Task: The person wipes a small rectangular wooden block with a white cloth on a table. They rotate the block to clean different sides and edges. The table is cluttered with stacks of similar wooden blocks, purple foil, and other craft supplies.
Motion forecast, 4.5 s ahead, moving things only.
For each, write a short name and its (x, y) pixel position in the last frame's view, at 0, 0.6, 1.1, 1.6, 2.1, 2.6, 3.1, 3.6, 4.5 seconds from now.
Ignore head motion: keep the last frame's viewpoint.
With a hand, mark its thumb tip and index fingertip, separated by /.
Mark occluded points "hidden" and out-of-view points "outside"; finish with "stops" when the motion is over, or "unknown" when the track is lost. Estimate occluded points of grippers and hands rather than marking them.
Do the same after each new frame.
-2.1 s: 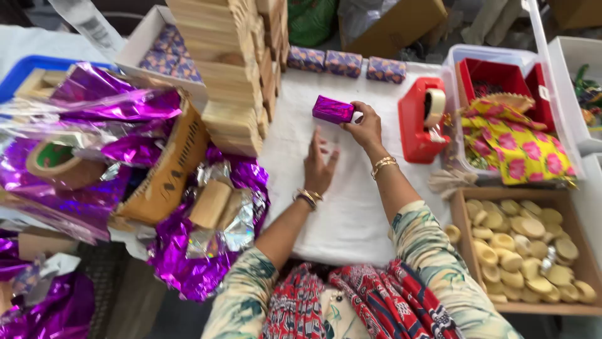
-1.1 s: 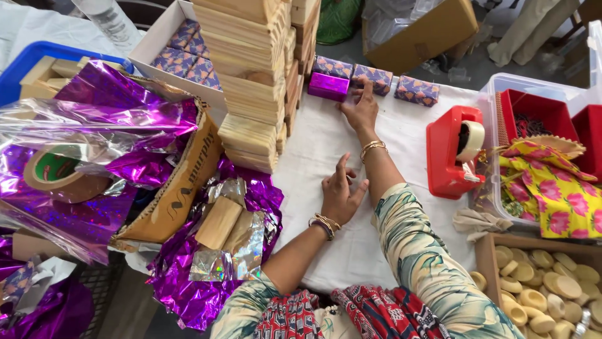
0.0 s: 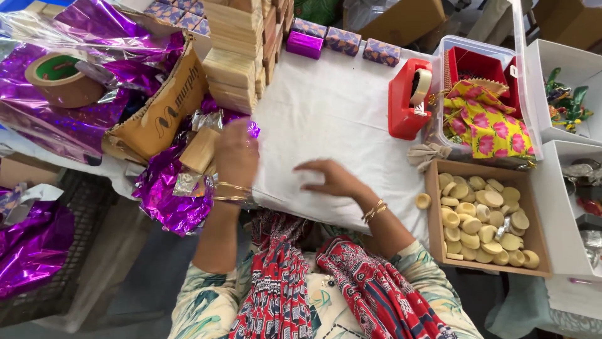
white wiping cloth: (427, 154) (427, 154) (427, 154) (442, 160) (379, 158) (345, 111) (363, 108) stops
left hand: (254, 140)/(248, 120) (246, 46)/(175, 1) outside (369, 135)/(345, 106) (353, 134)/(350, 109) (343, 123)/(341, 114) (345, 125)/(346, 111) (355, 137)/(348, 111) (347, 135)/(340, 110)
right hand: (303, 191)/(294, 171) (321, 145)/(322, 138) (319, 146)/(320, 136) (408, 167)/(417, 157) (380, 143)/(377, 132) (345, 120)/(347, 108) (365, 115)/(370, 102) (359, 113)/(371, 101) (355, 116)/(366, 104)

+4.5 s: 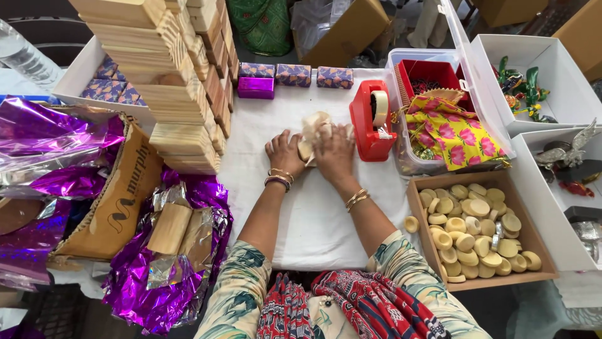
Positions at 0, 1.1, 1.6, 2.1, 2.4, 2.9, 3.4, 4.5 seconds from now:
white wiping cloth: (320, 129) (317, 134) (319, 128) (307, 134) (324, 129) (319, 129) (304, 135) (318, 128)
right hand: (314, 142)/(321, 127) (313, 142)/(315, 133) (316, 138)/(320, 129) (311, 152)/(310, 132) (324, 138)/(325, 129) (320, 142)/(321, 128) (313, 151)/(309, 134) (323, 138)/(324, 125)

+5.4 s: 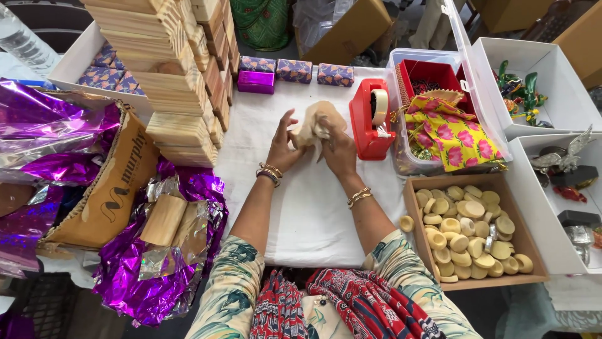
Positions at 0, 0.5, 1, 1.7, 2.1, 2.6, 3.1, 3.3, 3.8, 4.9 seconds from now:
white wiping cloth: (320, 122) (321, 130) (315, 132) (305, 133) (305, 131) (304, 133) (308, 132) (316, 129) (314, 129) (303, 130)
left hand: (309, 147)/(294, 110) (314, 153)/(292, 112) (307, 156)/(298, 136) (300, 140)/(299, 133) (300, 143)/(296, 130) (309, 147)/(304, 136) (313, 151)/(302, 133) (320, 154)/(301, 135) (318, 152)/(304, 133) (310, 145)/(303, 134)
right hand: (323, 140)/(323, 120) (320, 132)/(323, 120) (306, 139)/(311, 125) (295, 147)/(299, 129) (293, 148)/(296, 130) (303, 144)/(301, 130) (308, 144)/(303, 129) (328, 132)/(327, 118) (325, 131)/(324, 119) (302, 148)/(295, 134)

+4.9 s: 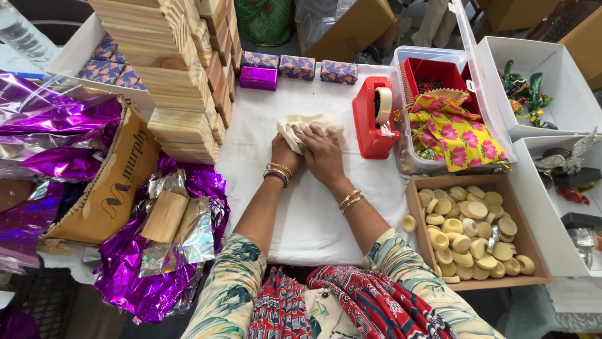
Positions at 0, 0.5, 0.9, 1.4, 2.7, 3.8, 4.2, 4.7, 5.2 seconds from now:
small rectangular wooden block: (301, 141) (305, 143) (305, 141) (314, 158) (305, 152) (313, 149) (286, 138) (278, 135) (292, 138)
white wiping cloth: (306, 128) (305, 131) (309, 128) (316, 128) (306, 133) (323, 128) (299, 143) (292, 149) (301, 147)
left hand: (312, 143)/(305, 132) (316, 151)/(305, 137) (315, 149)/(306, 137) (313, 137)/(315, 127) (301, 128)/(307, 123) (315, 131)/(313, 130) (280, 120)/(283, 120) (260, 119)/(266, 118) (286, 121)/(287, 121)
right hand: (303, 146)/(297, 131) (313, 142)/(312, 128) (317, 141)/(313, 130) (312, 138)/(314, 136) (311, 138)/(314, 132) (324, 134)/(318, 128) (299, 147)/(294, 140) (291, 155)/(287, 145) (303, 144)/(299, 138)

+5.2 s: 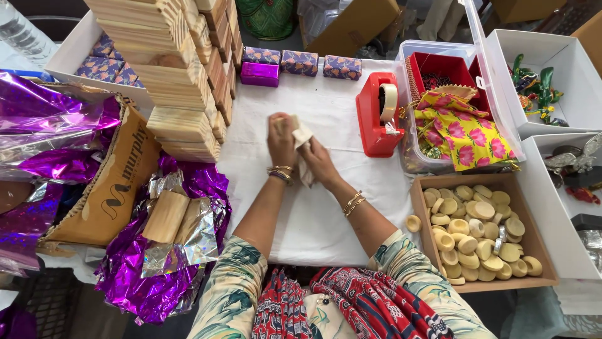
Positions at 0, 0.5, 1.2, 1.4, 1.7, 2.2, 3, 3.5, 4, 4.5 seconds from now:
small rectangular wooden block: (293, 135) (332, 146) (324, 137) (283, 122) (322, 140) (303, 126) (296, 122) (305, 135) (307, 138) (297, 161)
white wiping cloth: (303, 143) (344, 125) (341, 124) (300, 144) (340, 123) (313, 142) (315, 139) (315, 141) (319, 135) (321, 138)
left hand: (287, 117)/(288, 118) (332, 145)/(328, 129) (327, 136)/(317, 115) (280, 120)/(271, 107) (317, 135)/(308, 116) (299, 127)/(287, 109) (287, 117)/(276, 110) (310, 136)/(296, 148) (312, 141)/(302, 118) (335, 288)/(330, 290)
right hand: (305, 141)/(301, 134) (353, 116)/(344, 111) (344, 125)/(335, 120) (300, 148)/(294, 136) (337, 121)/(325, 116) (313, 140)/(309, 134) (313, 138)/(313, 125) (319, 135)/(322, 122) (324, 131)/(317, 124) (321, 133)/(322, 133)

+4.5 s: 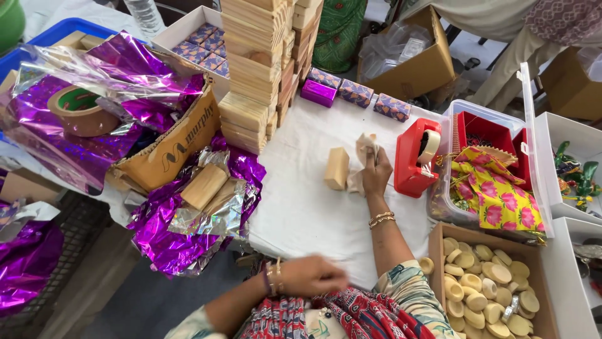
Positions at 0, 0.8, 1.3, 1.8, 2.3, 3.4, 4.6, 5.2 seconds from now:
small rectangular wooden block: (337, 168) (320, 164) (328, 153) (343, 146) (352, 139) (358, 147) (352, 142) (358, 146)
white wiping cloth: (365, 153) (318, 163) (317, 166) (366, 150) (366, 152) (376, 141) (365, 140) (373, 138)
left hand: (342, 287)/(337, 289) (278, 275)/(288, 258) (276, 275)/(285, 258) (326, 285)/(332, 289) (357, 154)/(349, 121) (353, 141)/(360, 136) (345, 137)/(346, 128) (347, 140)/(352, 132)
right hand: (366, 148)/(366, 150) (321, 187)/(319, 151) (319, 189)/(316, 156) (358, 158)/(367, 145) (379, 146)/(371, 139) (361, 145)/(366, 128) (364, 149)/(368, 135) (370, 149)/(373, 137)

